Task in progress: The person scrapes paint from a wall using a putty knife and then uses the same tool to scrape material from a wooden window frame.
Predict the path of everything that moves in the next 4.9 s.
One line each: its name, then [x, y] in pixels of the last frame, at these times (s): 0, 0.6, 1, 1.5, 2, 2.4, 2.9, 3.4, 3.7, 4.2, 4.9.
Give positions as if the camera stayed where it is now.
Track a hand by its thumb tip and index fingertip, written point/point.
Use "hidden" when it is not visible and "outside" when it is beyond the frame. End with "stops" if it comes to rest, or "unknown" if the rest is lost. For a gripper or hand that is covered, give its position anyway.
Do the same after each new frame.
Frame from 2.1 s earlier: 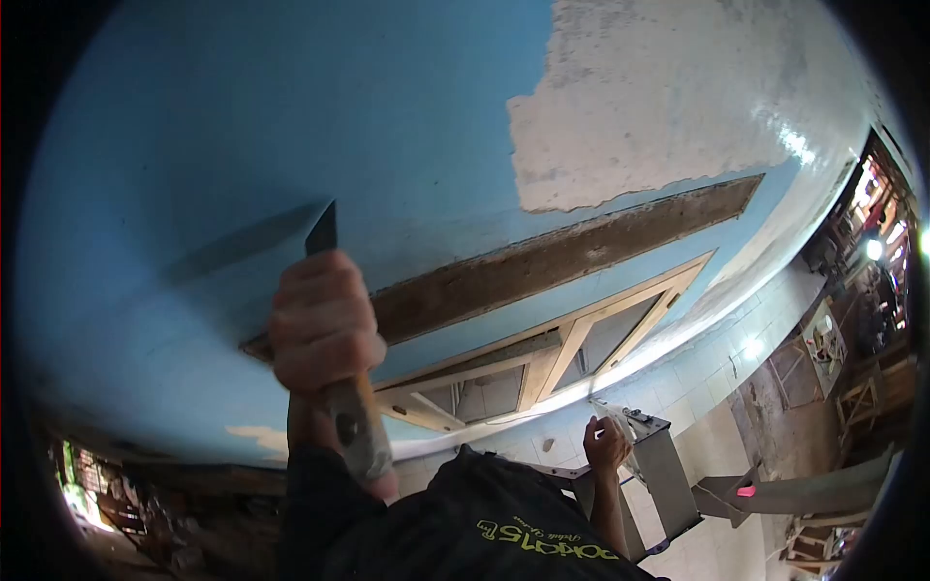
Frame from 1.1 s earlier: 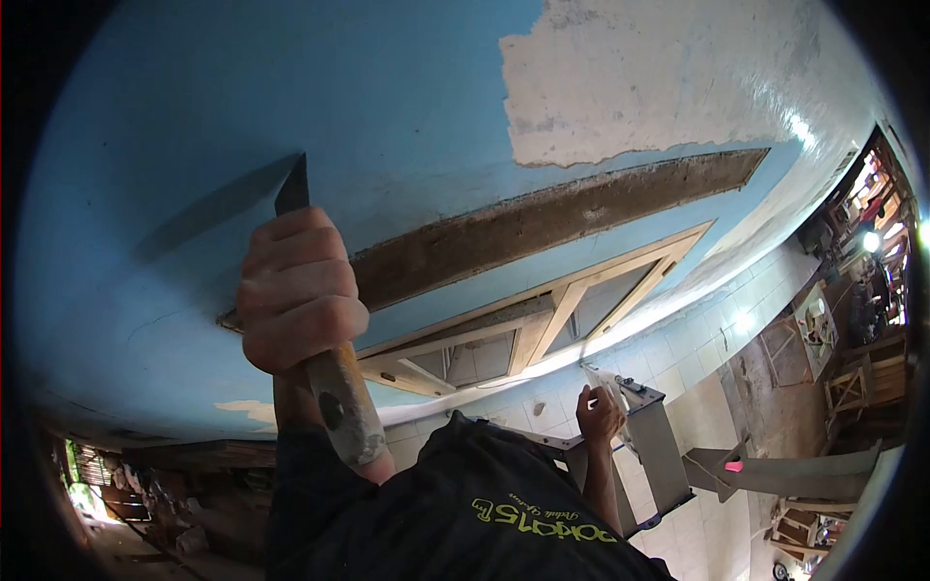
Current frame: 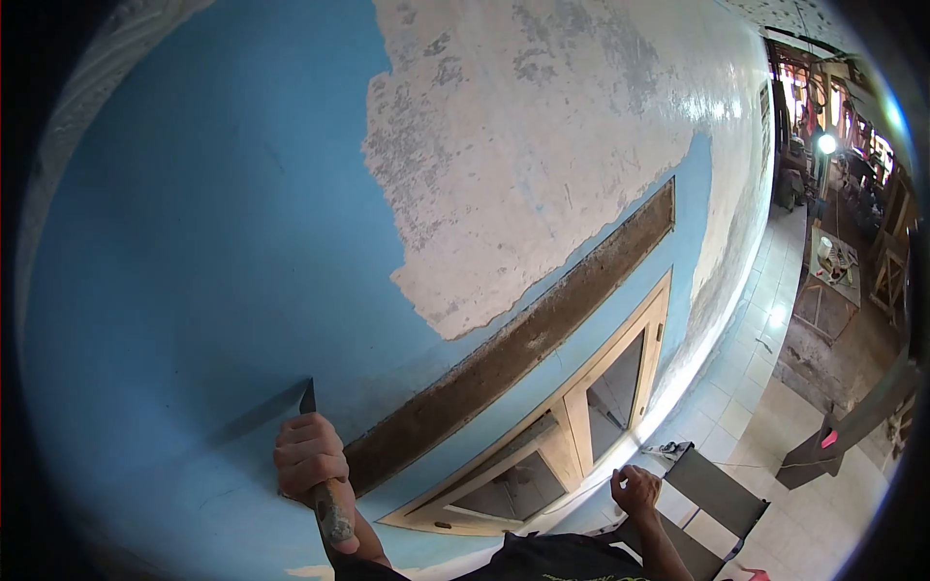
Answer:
putty knife with wooden handle: [320, 468] [316, 391] [369, 158] [387, 106] [395, 112] [386, 84] [381, 82] [377, 87] [373, 91] [365, 90] [355, 89]
left hand: [356, 532]/[340, 473] [420, 502]/[348, 432] [473, 256]/[452, 221] [486, 190]/[492, 163] [497, 183]/[501, 162] [496, 174]/[510, 150] [498, 160]/[516, 133] [500, 159]/[519, 124] [493, 160]/[512, 130] [480, 169]/[497, 141] [488, 151]/[501, 122]
right hand: [618, 474]/[623, 481] [589, 457]/[594, 445] [398, 335]/[389, 240] [401, 242]/[378, 167] [392, 195]/[400, 168] [401, 117]/[397, 114] [418, 86]/[408, 99] [410, 91]/[402, 108] [413, 80]/[405, 103] [399, 94]/[394, 114] [395, 65]/[388, 96]

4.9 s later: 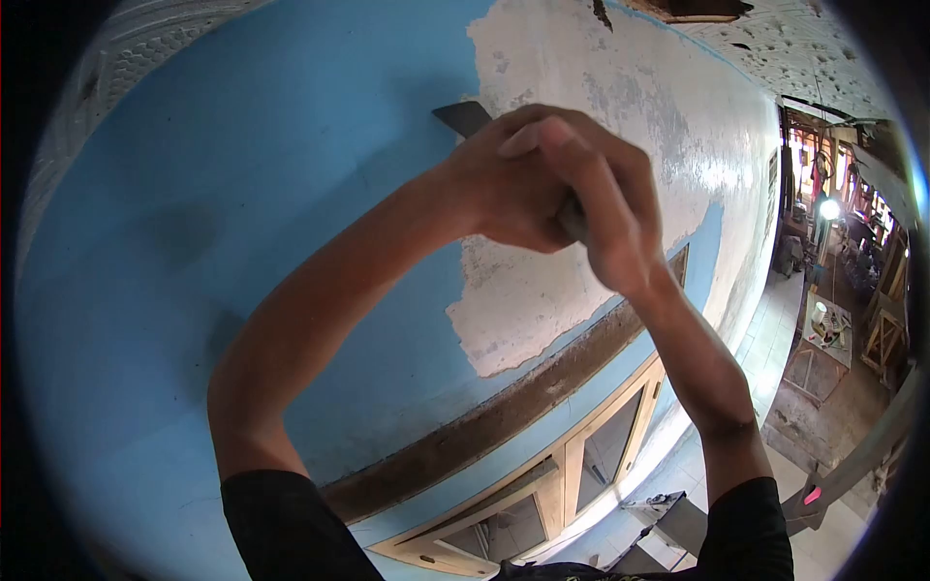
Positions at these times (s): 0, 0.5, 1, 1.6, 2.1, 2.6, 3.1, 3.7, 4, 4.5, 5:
putty knife with wooden handle: [477, 128] [474, 115] [471, 107] [462, 77] [461, 65] [459, 51] [460, 43] [467, 36] [480, 46] [488, 119] [484, 120]
left hand: [573, 211]/[585, 186] [556, 208]/[568, 182] [558, 187]/[565, 164] [560, 155]/[546, 142] [562, 149]/[562, 126] [567, 130]/[557, 111] [574, 129]/[560, 104] [571, 129]/[555, 109] [577, 133]/[563, 116] [566, 216]/[581, 194] [574, 208]/[586, 174]
right hand: [549, 125]/[517, 145] [556, 105]/[516, 133] [559, 92]/[516, 117] [550, 64]/[509, 85] [562, 39]/[510, 68] [572, 22]/[519, 28] outside/[515, 35] [561, 18]/[526, 45] [573, 41]/[540, 63] [577, 128]/[544, 147] [574, 123]/[535, 137]

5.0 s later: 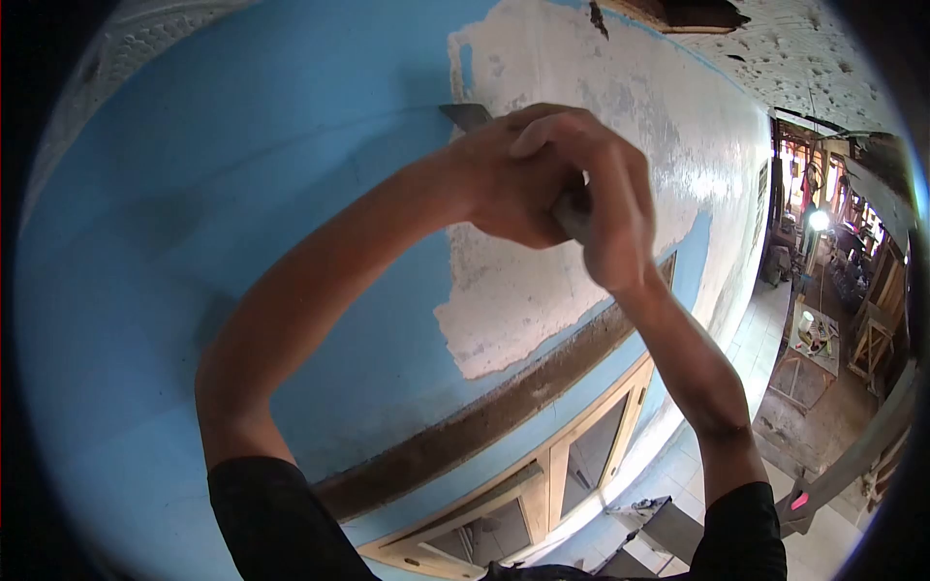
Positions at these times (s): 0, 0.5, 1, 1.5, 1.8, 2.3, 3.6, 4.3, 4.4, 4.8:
putty knife with wooden handle: [478, 122] [472, 102] [473, 83] [471, 81] [468, 81] [467, 64] [464, 66] [463, 49] [467, 54] [526, 344]
left hand: [564, 212]/[576, 179] [561, 196]/[568, 172] [563, 182]/[552, 162] [575, 164]/[560, 148] [564, 172]/[551, 155] [570, 152]/[564, 125] [568, 146]/[563, 121] [567, 141]/[558, 118] [567, 141]/[562, 120] [600, 398]/[611, 372]
right hand: [568, 126]/[529, 139] [569, 118]/[529, 125] [574, 102]/[533, 104] [591, 75]/[541, 80] [579, 78]/[528, 92] [565, 88]/[540, 68] [565, 64]/[539, 53] [571, 47]/[532, 53] [574, 55]/[537, 57] [580, 392]/[567, 382]

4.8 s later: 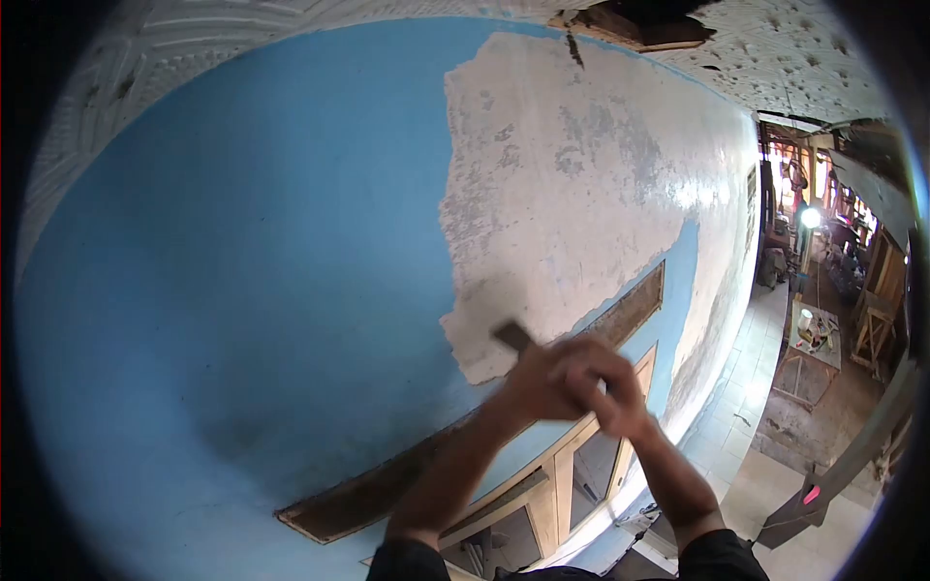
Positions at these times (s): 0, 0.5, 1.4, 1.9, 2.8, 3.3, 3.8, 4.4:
putty knife with wooden handle: [523, 346] [510, 287] [470, 129] [454, 94] [463, 80] [462, 71] [459, 50] [454, 51]
left hand: [595, 392]/[603, 367] [569, 517]/[549, 527] [544, 209]/[540, 199] [530, 161]/[525, 151] [544, 134]/[553, 118] [532, 121]/[541, 98] [525, 106]/[530, 81] [534, 104]/[534, 89]
right hand: [573, 383]/[561, 376] [583, 507]/[583, 502] [473, 243]/[475, 160] [461, 188]/[462, 140] [498, 94]/[481, 107] [518, 60]/[478, 87] [510, 39]/[487, 81] [521, 6]/[473, 62]

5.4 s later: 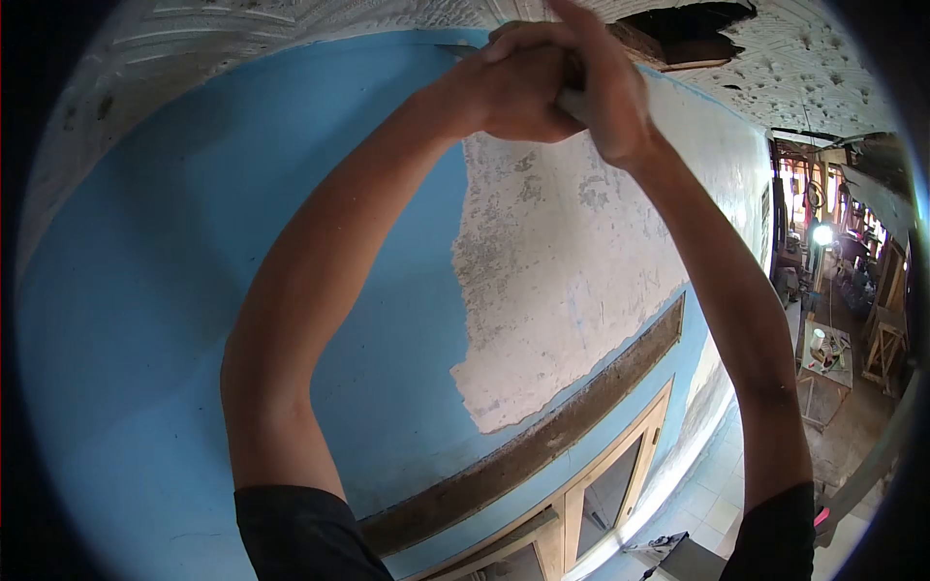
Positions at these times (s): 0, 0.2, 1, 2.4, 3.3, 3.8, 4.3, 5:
putty knife with wooden handle: [468, 54] [467, 52] [476, 48] [482, 81] [479, 68] [481, 62] [484, 54] [474, 45]
left hand: [568, 109]/[566, 89] [565, 112]/[568, 91] [573, 123]/[575, 98] [571, 155]/[574, 137] [574, 134]/[572, 113] [570, 132]/[567, 109] [584, 114]/[582, 91] [581, 102]/[582, 80]
right hand: outside/[496, 44] outside/[496, 43] [570, 0]/[514, 51] [576, 50]/[518, 98] [574, 18]/[513, 68] [562, 7]/[510, 70] outside/[515, 49] outside/[508, 45]

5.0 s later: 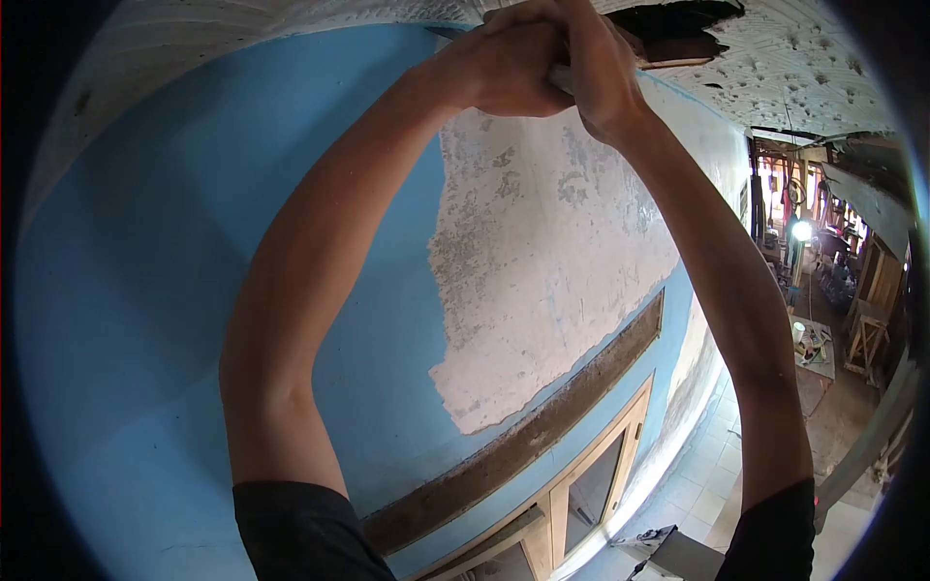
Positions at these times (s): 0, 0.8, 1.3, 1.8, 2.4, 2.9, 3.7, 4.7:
putty knife with wooden handle: [455, 36] [452, 61] [477, 116] [474, 84] [474, 83] [476, 75] [482, 68] [477, 59]
left hand: [562, 96]/[564, 74] [549, 125]/[553, 100] [563, 197]/[563, 177] [562, 160]/[566, 138] [564, 161]/[571, 134] [560, 157]/[565, 133] [577, 139]/[581, 115] [591, 115]/[594, 96]
right hand: outside/[490, 36] [523, 26]/[479, 73] [567, 96]/[513, 129] [558, 41]/[506, 87] [565, 38]/[506, 79] [560, 44]/[512, 94] [581, 7]/[520, 62] outside/[516, 41]

